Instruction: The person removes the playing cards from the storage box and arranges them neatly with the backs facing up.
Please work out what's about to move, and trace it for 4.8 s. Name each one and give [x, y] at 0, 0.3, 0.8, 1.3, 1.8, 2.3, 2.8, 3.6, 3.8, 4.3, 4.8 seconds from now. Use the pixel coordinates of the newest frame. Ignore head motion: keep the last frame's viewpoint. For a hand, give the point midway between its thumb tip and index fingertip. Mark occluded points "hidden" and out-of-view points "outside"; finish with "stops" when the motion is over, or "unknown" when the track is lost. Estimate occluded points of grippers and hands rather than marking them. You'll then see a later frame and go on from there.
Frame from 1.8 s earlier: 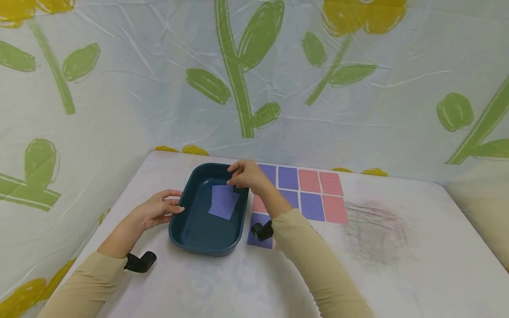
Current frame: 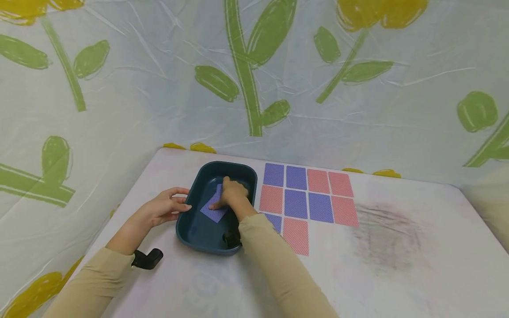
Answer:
blue-backed playing card: [216, 207] [212, 207] [213, 203] [213, 198] [224, 194] [233, 193] [246, 194] [280, 202] [286, 205] [296, 211] [307, 224]
right hand: [226, 194] [225, 195] [225, 191] [225, 185] [237, 180] [248, 179] [263, 181] [294, 189] [300, 191] [311, 198] [321, 210]

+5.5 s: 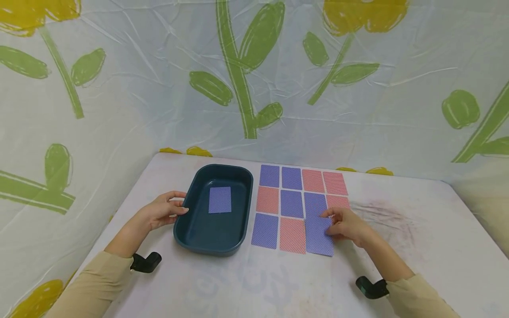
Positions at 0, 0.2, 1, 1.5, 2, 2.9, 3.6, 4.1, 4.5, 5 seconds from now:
right hand: [331, 226] [332, 228] [331, 227] [323, 203] [287, 173] [228, 176] [229, 198] [225, 196] [226, 188] [229, 182]

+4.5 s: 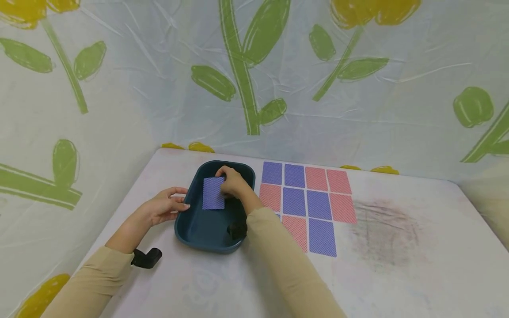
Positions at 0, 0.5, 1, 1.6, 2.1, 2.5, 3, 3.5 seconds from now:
blue-backed playing card: [214, 193] [218, 189] [224, 187] [233, 187] [247, 191] [265, 197] [286, 205] [310, 216]
right hand: [228, 185] [232, 180] [237, 175] [247, 176] [262, 180] [280, 187] [300, 195] [323, 205]

